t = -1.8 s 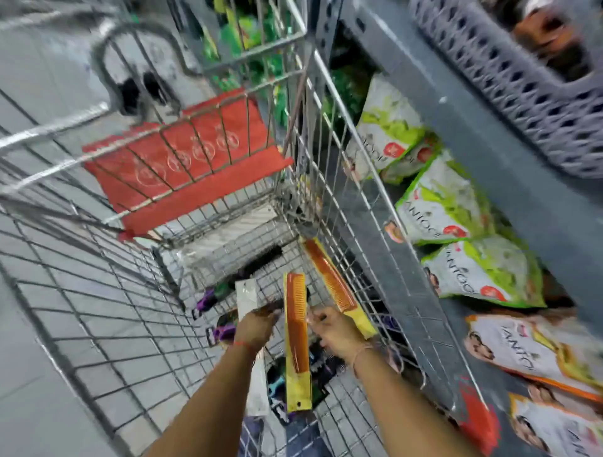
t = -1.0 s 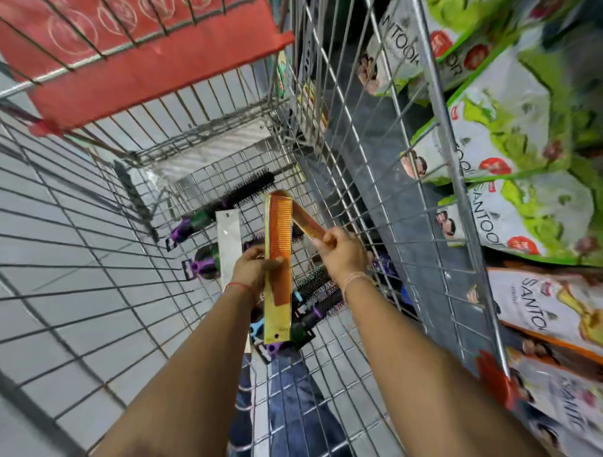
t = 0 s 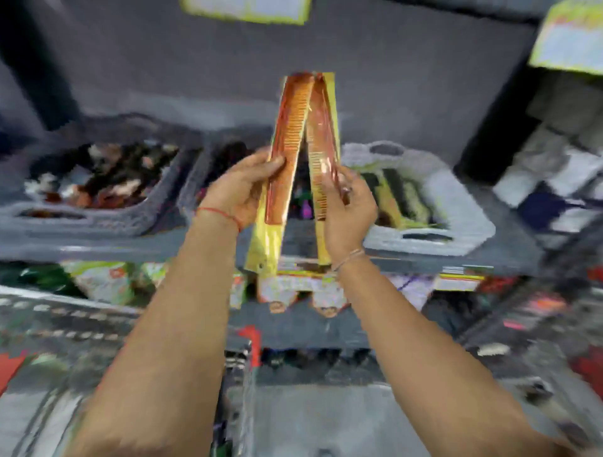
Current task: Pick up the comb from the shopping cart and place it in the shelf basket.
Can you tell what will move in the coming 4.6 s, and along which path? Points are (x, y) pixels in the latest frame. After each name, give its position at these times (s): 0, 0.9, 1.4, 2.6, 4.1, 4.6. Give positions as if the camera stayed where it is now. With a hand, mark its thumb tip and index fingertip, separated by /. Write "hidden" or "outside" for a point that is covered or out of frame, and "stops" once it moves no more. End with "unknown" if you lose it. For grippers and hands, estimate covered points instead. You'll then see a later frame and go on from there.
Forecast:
orange comb in yellow pack: (284, 170) (386, 205) (368, 193) (368, 193) (368, 193) hidden
orange comb in yellow pack: (323, 165) (431, 198) hidden hidden hidden hidden
orange comb in white-backed yellow pack: outside outside outside outside (78, 325) (368, 164)
orange comb in white-backed yellow pack: outside outside outside outside (107, 300) (413, 153)
left hand: (281, 167)/(290, 166) (387, 181)/(375, 169) (61, 254)/(105, 267) outside (69, 320)/(67, 325) (366, 157)/(365, 144)
right hand: (326, 176)/(332, 165) (426, 188)/(427, 183) (124, 225)/(133, 243) (124, 400)/(119, 388) (149, 328)/(142, 317) (405, 172)/(408, 166)

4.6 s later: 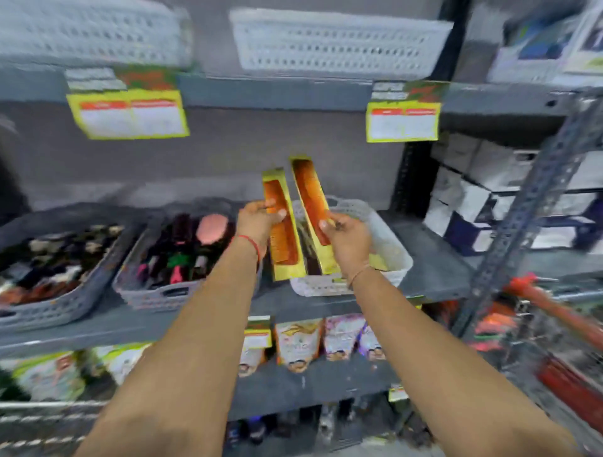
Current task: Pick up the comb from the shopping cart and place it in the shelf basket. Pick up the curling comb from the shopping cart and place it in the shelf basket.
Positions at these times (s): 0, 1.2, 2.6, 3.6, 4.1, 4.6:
orange comb in white-backed yellow pack: (282, 224) (311, 248) stops
orange comb in white-backed yellow pack: (314, 211) hidden hidden hidden (342, 241) (342, 241)
round brush with purple handle: outside outside outside outside (83, 268) (163, 240)
round brush with purple handle: outside outside outside outside (130, 262) (229, 233)
left hand: (284, 217)/(282, 206) (29, 356)/(50, 372) outside outside (87, 299)/(91, 300) (153, 242)/(149, 238)
right hand: (319, 226)/(323, 219) (60, 321)/(66, 356) outside outside (147, 306)/(162, 274) (231, 238)/(238, 236)

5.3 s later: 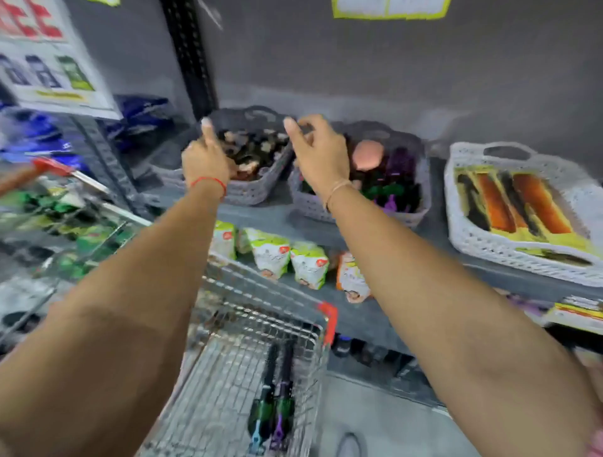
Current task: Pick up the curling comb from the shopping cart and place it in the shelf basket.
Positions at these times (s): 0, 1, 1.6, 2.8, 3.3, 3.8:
round brush with teal handle: (266, 394) (267, 380) (198, 379) (224, 184) (302, 174) (353, 168)
round brush with purple handle: (285, 394) (282, 380) (235, 346) (303, 200) (429, 134) (387, 168)
left hand: (203, 120)/(219, 147) (270, 390)/(256, 384) (204, 378)/(189, 386) (242, 219)/(240, 207) unknown
right hand: (285, 120)/(295, 130) (279, 353)/(290, 341) (229, 335)/(219, 325) (284, 233)/(310, 221) (416, 151)/(426, 158) (380, 184)/(394, 195)

